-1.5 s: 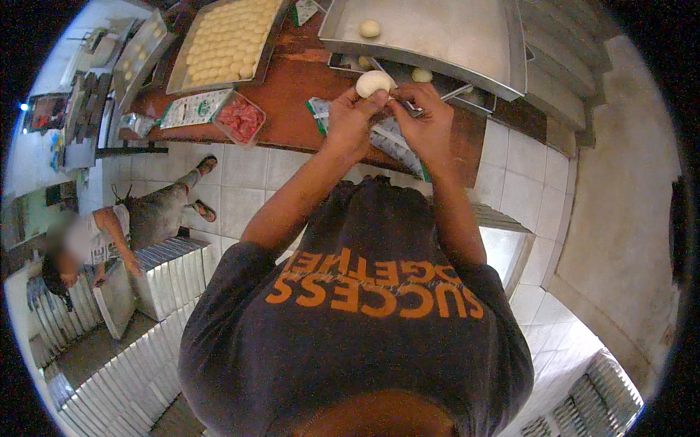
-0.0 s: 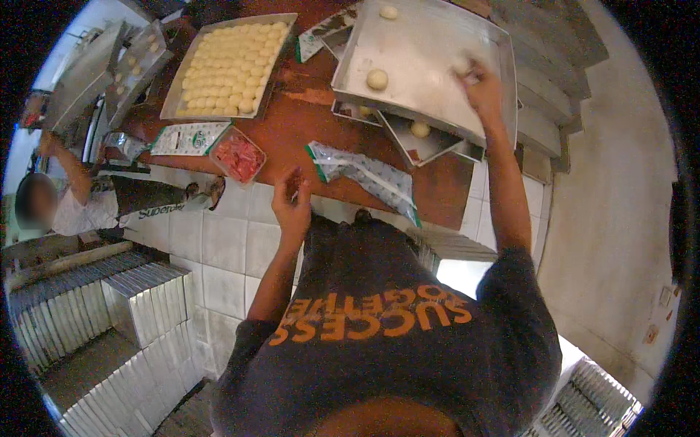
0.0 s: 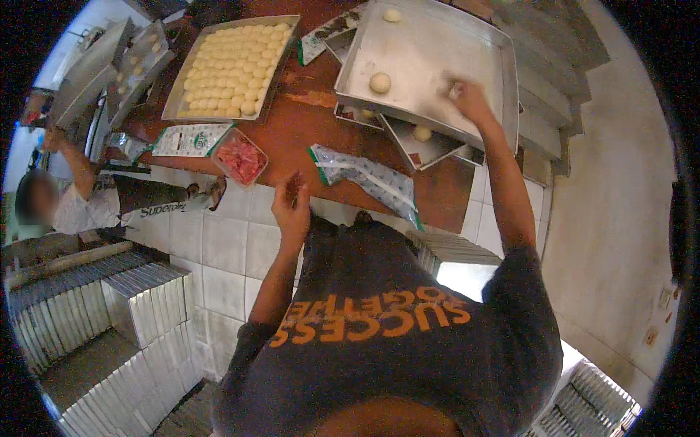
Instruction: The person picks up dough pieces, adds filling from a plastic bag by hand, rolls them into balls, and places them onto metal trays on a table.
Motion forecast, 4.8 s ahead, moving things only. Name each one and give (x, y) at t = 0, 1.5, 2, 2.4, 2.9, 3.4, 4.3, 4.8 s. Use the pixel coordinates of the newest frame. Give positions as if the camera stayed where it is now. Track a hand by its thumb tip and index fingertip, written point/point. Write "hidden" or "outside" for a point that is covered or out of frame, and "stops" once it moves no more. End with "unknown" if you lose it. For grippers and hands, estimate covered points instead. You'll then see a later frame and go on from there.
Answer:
dough ball: (450, 87) (428, 103) stops
dough ball: (248, 108) (238, 110) (270, 182) (292, 174) (293, 164) (299, 158) (292, 132) (321, 146)
left hand: (303, 189)/(295, 174) (226, 109)/(240, 105) (263, 176)/(265, 169) (299, 177)/(294, 169) (293, 161)/(296, 158) (287, 156)/(296, 151) (269, 134)/(286, 124) (327, 142)/(329, 141)
right hand: (448, 105)/(450, 87) (368, 187)/(370, 181) (352, 183)/(344, 153) (352, 175)/(342, 151) (360, 178)/(343, 156) (362, 177)/(342, 162) (294, 132)/(295, 122) (331, 154)/(335, 142)

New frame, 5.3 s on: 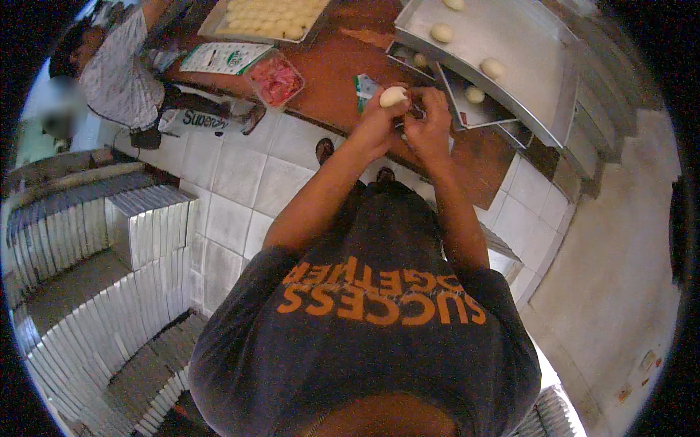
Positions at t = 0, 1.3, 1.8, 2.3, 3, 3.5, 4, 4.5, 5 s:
dough ball: (394, 97) (429, 82) (445, 89) (434, 82) (472, 135) (443, 138) (536, 103) stops
left hand: (403, 94)/(406, 88) (435, 86)/(441, 86) (450, 94)/(456, 93) (443, 88)/(446, 86) (453, 134)/(469, 130) (431, 134)/(426, 96) (335, 125)/(334, 115) (275, 44)/(272, 42) (287, 30)/(289, 29)
right hand: (406, 104)/(413, 94) (441, 102)/(448, 90) (453, 107)/(462, 99) (451, 106)/(457, 97) (494, 127)/(478, 113) (457, 133)/(444, 127) (553, 104)/(557, 98) (504, 118)/(508, 109) (410, 158)/(416, 151)

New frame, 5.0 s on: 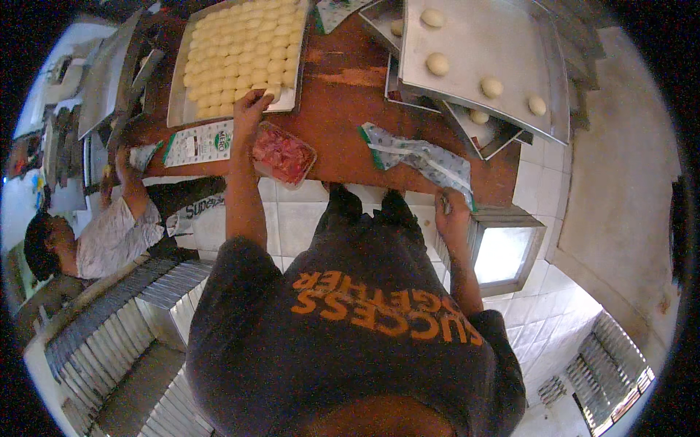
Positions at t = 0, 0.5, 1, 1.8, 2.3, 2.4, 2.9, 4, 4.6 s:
dough ball: (270, 93) (348, 161) (349, 144) (370, 146) (432, 150) (442, 149) (465, 157) (451, 169) (461, 167)
plastic filling bag with green edges: (422, 157) (412, 151) (415, 166) (446, 180) stops
left hand: (271, 97)/(270, 93) (352, 172)/(350, 162) (345, 139)/(351, 137) (350, 144)/(366, 134) (410, 137)/(429, 130) (428, 136)/(440, 129) (467, 155)/(471, 151) (459, 167)/(454, 152) (469, 160)/(466, 151)
right hand: (440, 198)/(443, 190) (402, 156)/(399, 130) (419, 155)/(399, 137) (384, 130)/(380, 123) (439, 153)/(440, 130) (445, 162)/(449, 139) (469, 173)/(474, 164) (459, 175)/(464, 160) (470, 172)/(476, 165)

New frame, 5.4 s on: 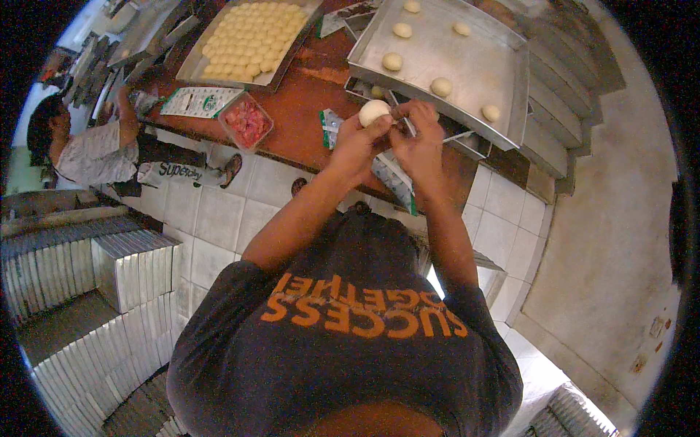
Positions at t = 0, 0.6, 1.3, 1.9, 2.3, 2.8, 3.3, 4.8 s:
dough ball: (375, 114) (390, 109) (396, 114) (402, 131) (375, 160) (455, 50) stops
dough ball: hidden hidden hidden hidden hidden (258, 62) (258, 62) (278, 52)
left hand: (387, 116)/(389, 113) (402, 118)/(400, 111) (405, 133)/(412, 102) (392, 142)/(399, 131) (351, 150)/(340, 130) (241, 157)/(239, 150) (220, 49)/(199, 24) (281, 50)/(284, 53)
right hand: (393, 128)/(396, 115) (404, 129)/(410, 116) (430, 141)/(439, 127) (425, 123)/(405, 120) (385, 146)/(374, 147) (466, 54)/(467, 43) (425, 93)/(431, 84) (352, 126)/(357, 123)

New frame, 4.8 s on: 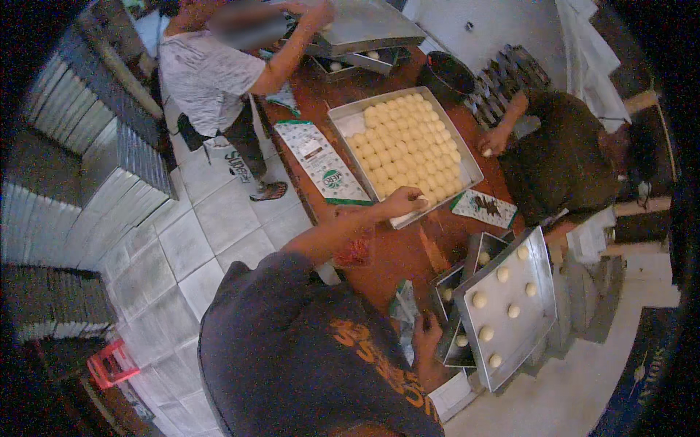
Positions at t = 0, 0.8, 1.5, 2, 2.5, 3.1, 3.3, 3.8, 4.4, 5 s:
dough ball: (421, 201) (383, 283) (380, 284) (388, 271) (381, 262) (404, 263) (418, 276) (435, 308) (450, 343) (459, 344)
left hand: (426, 205)/(422, 203) (377, 284)/(379, 270) (378, 285)/(373, 279) (386, 268)/(390, 269) (376, 257)/(383, 257) (387, 255)/(410, 263) (406, 271)/(424, 276) (435, 312)/(437, 309) (456, 348)/(457, 342) (466, 353)/(467, 346)
right hand: (420, 316)/(422, 314) (416, 343)/(419, 337) (399, 312)/(417, 291) (413, 314)/(413, 296) (406, 310)/(406, 295) (406, 274)/(414, 267) (420, 281)/(423, 274) (432, 321)/(442, 313) (449, 357)/(457, 355) (458, 357)/(465, 355)

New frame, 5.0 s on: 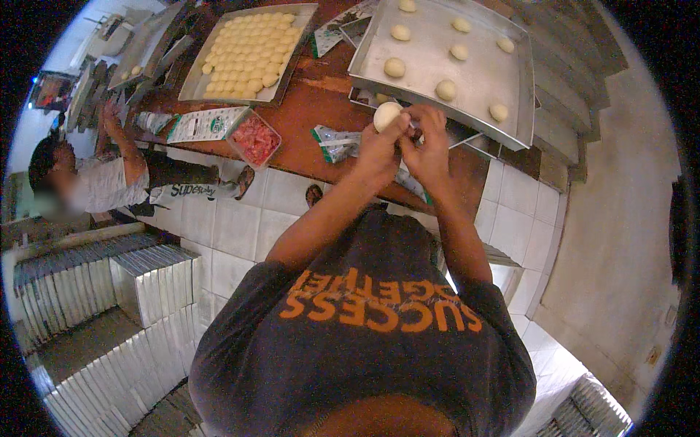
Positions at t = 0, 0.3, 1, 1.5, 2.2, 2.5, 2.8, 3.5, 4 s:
dough ball: (388, 117) (390, 113) (415, 127) (463, 161) (482, 95) (501, 74) (498, 57) stops
small red label: hidden hidden hidden hidden hidden hidden hidden (261, 136) (396, 65)
left hand: (405, 117)/(406, 113) (401, 121)/(401, 112) (425, 141)/(423, 127) (450, 167)/(463, 158) (352, 157)/(342, 136) (312, 175)/(307, 163) (288, 163)/(287, 156) (216, 191)/(214, 185) (259, 129)/(256, 107)
right hand: (403, 130)/(407, 120) (409, 128)/(412, 119) (429, 150)/(436, 140) (478, 155)/(469, 142) (483, 100)/(485, 89) (509, 75)/(510, 65) (476, 50)/(478, 42) (256, 144)/(258, 136) (387, 66)/(394, 64)

